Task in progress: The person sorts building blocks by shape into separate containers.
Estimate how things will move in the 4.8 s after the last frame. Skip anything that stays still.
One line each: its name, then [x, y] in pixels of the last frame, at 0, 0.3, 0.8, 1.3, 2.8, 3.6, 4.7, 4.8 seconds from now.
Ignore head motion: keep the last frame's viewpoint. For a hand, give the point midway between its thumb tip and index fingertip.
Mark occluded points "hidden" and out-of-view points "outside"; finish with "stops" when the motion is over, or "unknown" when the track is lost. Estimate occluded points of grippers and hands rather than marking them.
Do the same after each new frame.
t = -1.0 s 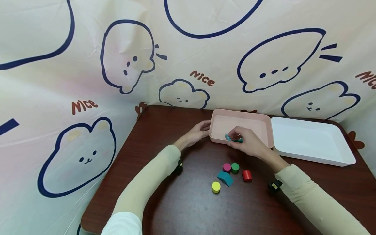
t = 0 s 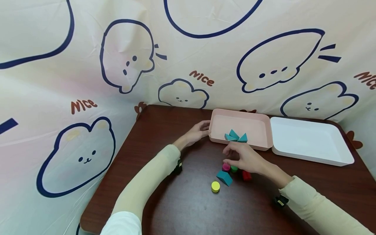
teal triangular block: [224, 178] [224, 178] [224, 178] [224, 178] [224, 176] [224, 175] [223, 166] [224, 164]
right hand: [220, 159] [220, 163] [220, 170] [219, 174] [219, 177] [219, 177] [221, 167] [222, 165]

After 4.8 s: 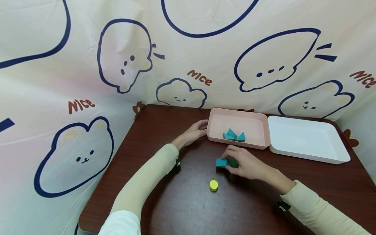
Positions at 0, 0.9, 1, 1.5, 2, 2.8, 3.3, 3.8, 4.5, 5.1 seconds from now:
teal triangular block: [222, 163] [226, 155] [226, 154] [229, 150] [232, 145] [239, 139] [242, 135] [245, 132] [247, 130] [250, 129]
right hand: [219, 164] [224, 156] [224, 155] [227, 151] [231, 146] [238, 137] [243, 134] [244, 131] [247, 128] [250, 128]

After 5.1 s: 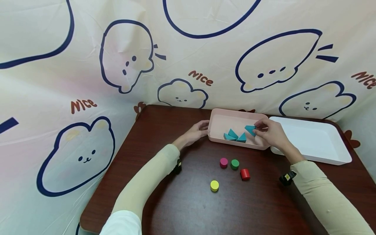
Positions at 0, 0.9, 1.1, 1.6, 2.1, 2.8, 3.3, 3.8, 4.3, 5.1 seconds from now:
left hand: [206, 126] [206, 126] [206, 126] [206, 126] [207, 126] [206, 127] [206, 127] [206, 122] [218, 126] [226, 150]
right hand: [251, 128] [250, 130] [250, 130] [251, 131] [251, 131] [252, 130] [252, 130] [254, 132] [259, 130] [280, 131]

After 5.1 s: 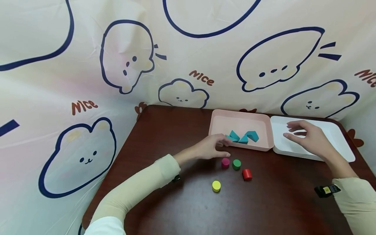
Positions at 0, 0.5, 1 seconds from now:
right hand: [282, 130] [308, 128] [332, 128]

